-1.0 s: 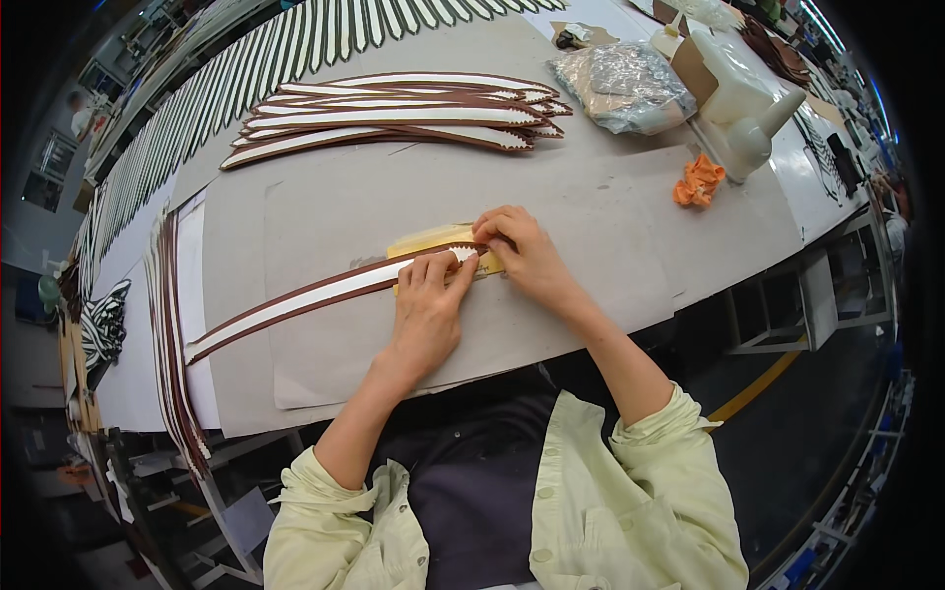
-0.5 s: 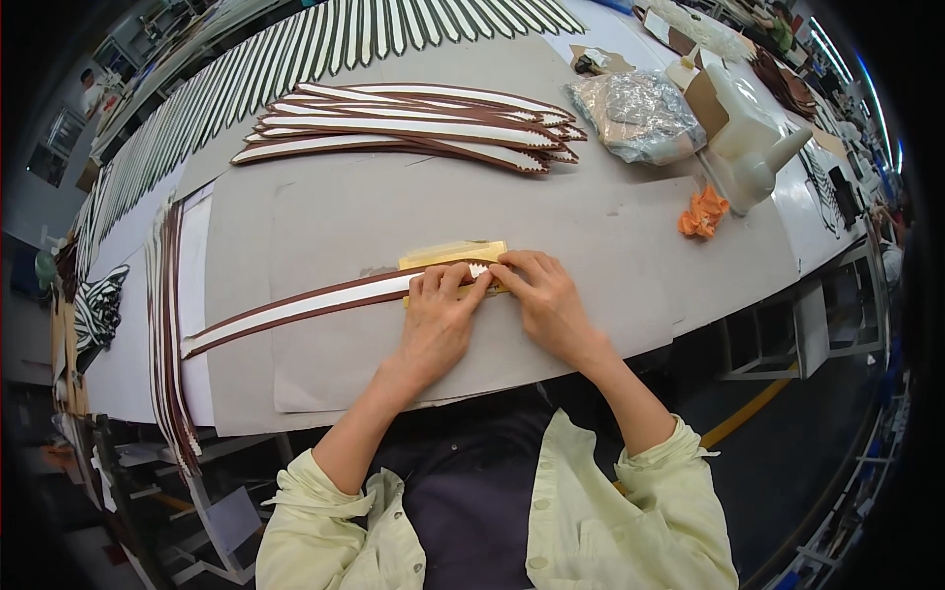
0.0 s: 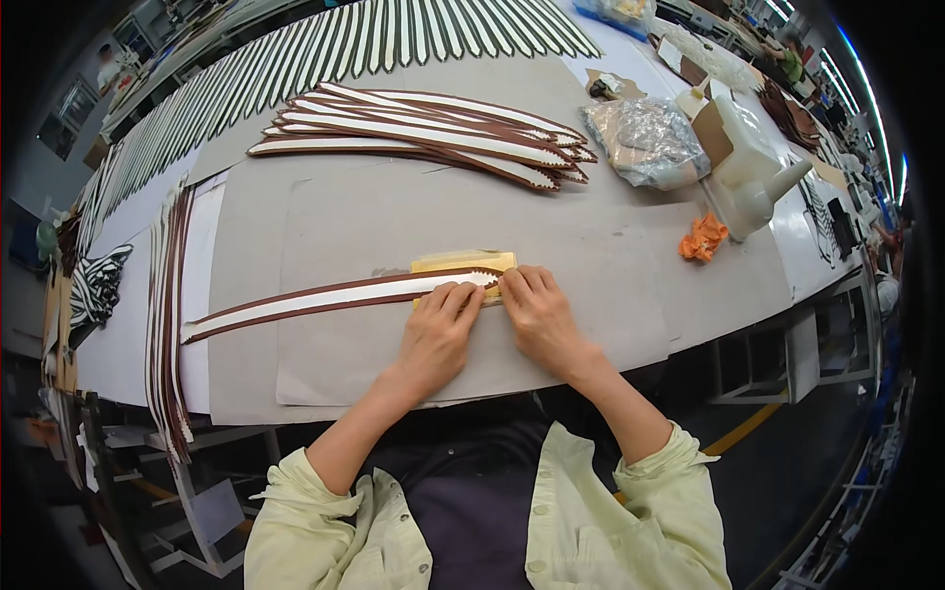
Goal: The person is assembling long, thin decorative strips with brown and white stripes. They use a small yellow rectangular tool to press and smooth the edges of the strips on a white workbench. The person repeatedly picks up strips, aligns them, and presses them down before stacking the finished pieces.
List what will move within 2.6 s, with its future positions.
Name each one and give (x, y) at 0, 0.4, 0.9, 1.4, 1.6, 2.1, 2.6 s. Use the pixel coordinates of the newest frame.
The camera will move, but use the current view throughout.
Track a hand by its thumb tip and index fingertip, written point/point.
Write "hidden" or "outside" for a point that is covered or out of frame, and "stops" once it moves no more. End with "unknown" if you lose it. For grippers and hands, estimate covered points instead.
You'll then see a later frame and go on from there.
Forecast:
brown and white strip: (338, 296) (335, 295) (340, 296) (332, 296) (336, 298) (370, 306) (413, 133)
left hand: (461, 325)/(481, 288) (463, 319)/(488, 283) (465, 318)/(490, 284) (413, 295)/(405, 270) (412, 296)/(406, 277) (375, 326)/(370, 293) (301, 209)/(290, 180)
right hand: (517, 308)/(506, 283) (528, 303)/(512, 274) (518, 306)/(510, 273) (538, 325)/(530, 297) (534, 326)/(529, 298) (533, 284)/(527, 280) (546, 144)/(543, 142)

